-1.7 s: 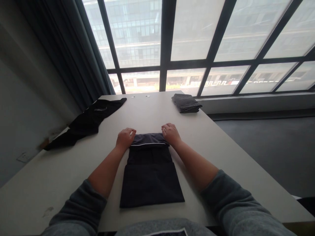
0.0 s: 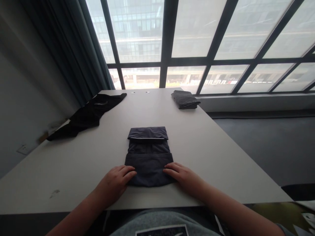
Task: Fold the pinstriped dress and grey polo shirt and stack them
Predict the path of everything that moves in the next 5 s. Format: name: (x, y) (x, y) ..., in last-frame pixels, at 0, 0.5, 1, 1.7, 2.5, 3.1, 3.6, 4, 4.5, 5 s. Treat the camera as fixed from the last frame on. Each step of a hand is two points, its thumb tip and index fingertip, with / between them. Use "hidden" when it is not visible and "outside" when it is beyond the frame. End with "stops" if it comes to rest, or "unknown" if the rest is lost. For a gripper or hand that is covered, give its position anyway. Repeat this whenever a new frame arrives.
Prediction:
grey polo shirt: (149, 157) (150, 154) (150, 145) (150, 146) (151, 151) (152, 152) (151, 154) (151, 152) (152, 151) (145, 150)
left hand: (123, 180)/(137, 175) (127, 163)/(129, 162) (135, 133)/(134, 134) (149, 138)/(148, 134) (143, 139)/(140, 139) (147, 139)/(145, 140) (147, 140)/(144, 141) (146, 138)/(145, 139) (145, 139)/(141, 141) (138, 138)/(135, 142)
right hand: (173, 175)/(161, 173) (174, 160)/(172, 160) (165, 134)/(164, 133) (153, 144)/(153, 135) (158, 139)/(159, 134) (162, 136)/(162, 131) (160, 138)/(161, 136) (162, 137)/(161, 135) (163, 135)/(161, 132) (161, 147)/(156, 145)

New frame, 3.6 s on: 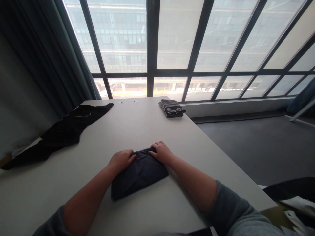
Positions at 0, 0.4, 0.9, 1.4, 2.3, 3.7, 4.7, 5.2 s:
grey polo shirt: (139, 173) (140, 171) (140, 171) (132, 173) (148, 148) (171, 106) stops
left hand: (135, 155)/(132, 157) (134, 154)/(133, 155) (132, 155)/(129, 157) (125, 155)/(122, 160) (121, 157)/(122, 160) (121, 155)/(122, 158) (104, 147)/(105, 147) (69, 143)/(71, 138)
right hand: (149, 152)/(150, 150) (151, 151)/(151, 149) (152, 149)/(150, 145) (150, 164)/(144, 161) (157, 136)/(148, 133) (173, 112)/(176, 110) (164, 135)/(162, 132) (160, 152)/(157, 146)

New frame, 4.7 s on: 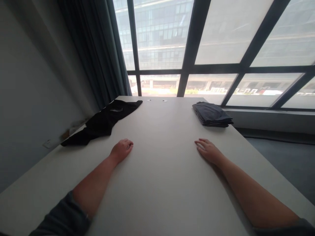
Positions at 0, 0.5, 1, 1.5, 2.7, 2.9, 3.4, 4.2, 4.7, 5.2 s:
black garment with white stripes: (109, 117) (108, 117) (132, 127) (139, 137) (146, 143) (148, 144) (185, 166) (211, 172) stops
plain black garment: (81, 136) (81, 136) (81, 136) (81, 136) (81, 136) (81, 136) (81, 136) (103, 128) (102, 126) (106, 122)
left hand: (130, 146)/(132, 145) (103, 134)/(105, 130) (152, 151)/(155, 150) (144, 162)/(146, 154) (146, 161)/(149, 153) (137, 151)/(139, 145) (129, 140)/(131, 135) (132, 122)/(129, 118) (112, 132)/(111, 128) (120, 122)/(116, 120)
right hand: (198, 147)/(194, 143) (191, 168)/(187, 159) (190, 169)/(186, 158) (173, 170)/(168, 155) (168, 179)/(172, 174) (172, 179)/(175, 175) (229, 190)/(230, 188) (212, 181)/(208, 164) stops

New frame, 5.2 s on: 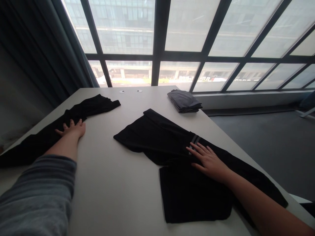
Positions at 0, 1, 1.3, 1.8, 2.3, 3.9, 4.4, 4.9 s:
black garment with white stripes: (187, 156) (157, 156) (147, 159) (143, 150) (140, 146) (138, 153) (138, 155) (137, 157)
plain black garment: (60, 128) (52, 139) stops
left hand: (86, 123)/(80, 121) (113, 163)/(114, 162) (125, 183)/(130, 175) (156, 196)/(158, 190) (143, 172)/(140, 171) (145, 186)/(146, 185) unknown
right hand: (191, 162)/(186, 148) (193, 192)/(182, 178) (183, 200)/(169, 179) (171, 162)/(170, 159) (171, 173)/(161, 164) (169, 177)/(165, 174) (174, 179)/(171, 176) (168, 187)/(166, 185)

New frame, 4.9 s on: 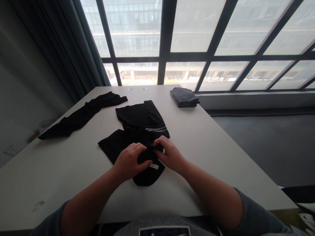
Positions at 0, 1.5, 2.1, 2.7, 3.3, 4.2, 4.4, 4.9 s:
left hand: (149, 159)/(146, 155) (146, 156)/(150, 158) (141, 149)/(139, 150) (132, 143)/(134, 145) (130, 144)/(131, 147) (127, 137)/(127, 137) (136, 151)/(133, 141) (134, 151)/(133, 145)
right hand: (157, 150)/(156, 147) (165, 140)/(161, 138) (155, 167)/(159, 166) (160, 159)/(160, 155) (167, 147)/(167, 145) (160, 147)/(153, 145) (163, 151)/(148, 140) (163, 154)/(153, 142)

